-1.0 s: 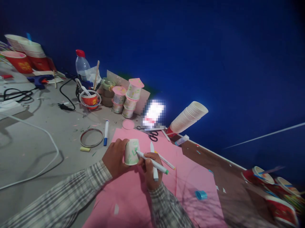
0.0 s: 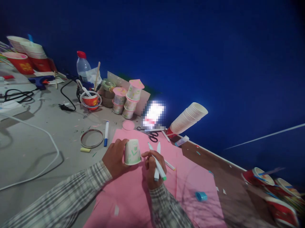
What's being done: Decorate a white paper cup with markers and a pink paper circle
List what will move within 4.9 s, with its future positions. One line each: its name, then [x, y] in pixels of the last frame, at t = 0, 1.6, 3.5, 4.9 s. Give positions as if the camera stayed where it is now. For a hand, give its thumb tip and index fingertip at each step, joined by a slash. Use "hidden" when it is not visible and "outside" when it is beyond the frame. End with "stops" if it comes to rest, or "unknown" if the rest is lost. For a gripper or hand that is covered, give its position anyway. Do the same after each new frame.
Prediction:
white marker with green end: [158, 164] [152, 165] [152, 164] [145, 165]
white marker with gray end: [158, 161] [153, 164] [153, 163] [151, 162]
right hand: [152, 158]/[148, 153] [148, 163]/[143, 158] [146, 161]/[141, 161] [141, 161]/[141, 155]

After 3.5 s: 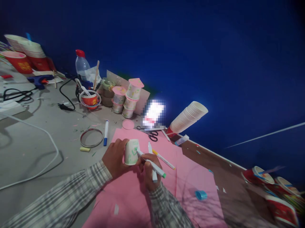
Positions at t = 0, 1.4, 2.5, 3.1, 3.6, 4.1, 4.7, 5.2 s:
white marker with green end: [152, 163] [145, 165] [148, 163] [151, 167] stops
right hand: [146, 160]/[141, 160] [140, 160]/[140, 154] [144, 159]/[145, 155] [148, 166]/[141, 161] [143, 164]/[138, 163] [144, 164]/[138, 163] [143, 165]/[138, 164] [145, 166]/[140, 161]

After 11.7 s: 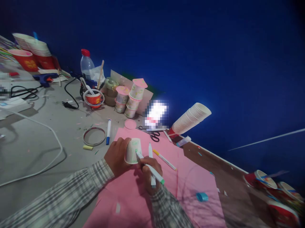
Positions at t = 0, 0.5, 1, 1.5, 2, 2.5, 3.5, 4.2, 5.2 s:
right hand: [146, 167]/[140, 163] [146, 167]/[141, 162] [145, 167]/[139, 164] [145, 169]/[139, 163] [146, 167]/[140, 163] [146, 167]/[141, 162] [147, 166]/[143, 160] [145, 165]/[142, 160] [148, 164]/[145, 158]

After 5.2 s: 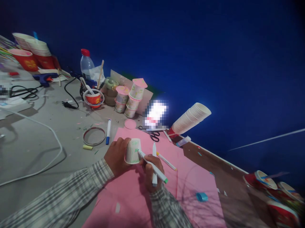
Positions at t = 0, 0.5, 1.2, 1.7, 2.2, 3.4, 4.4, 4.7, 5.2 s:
white marker with green end: [153, 166] [153, 167] [148, 171] [148, 171] [147, 171] [149, 169] stops
white marker with gray end: [155, 164] [155, 164] [149, 167] [150, 167] [148, 167] [150, 166] stops
right hand: [147, 164]/[145, 158] [150, 166]/[145, 159] [141, 169]/[138, 164] [142, 168]/[138, 163] [140, 168]/[137, 164] [143, 167]/[139, 163] [145, 164]/[141, 161] stops

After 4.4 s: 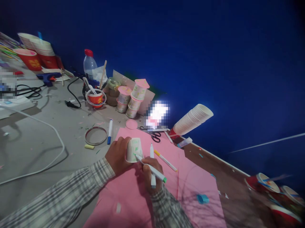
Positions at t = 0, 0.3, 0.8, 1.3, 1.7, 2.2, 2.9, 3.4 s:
right hand: [146, 164]/[142, 162] [146, 164]/[142, 161] [145, 164]/[141, 161] [145, 164]/[142, 161] [146, 163]/[143, 161] [149, 162]/[146, 160] stops

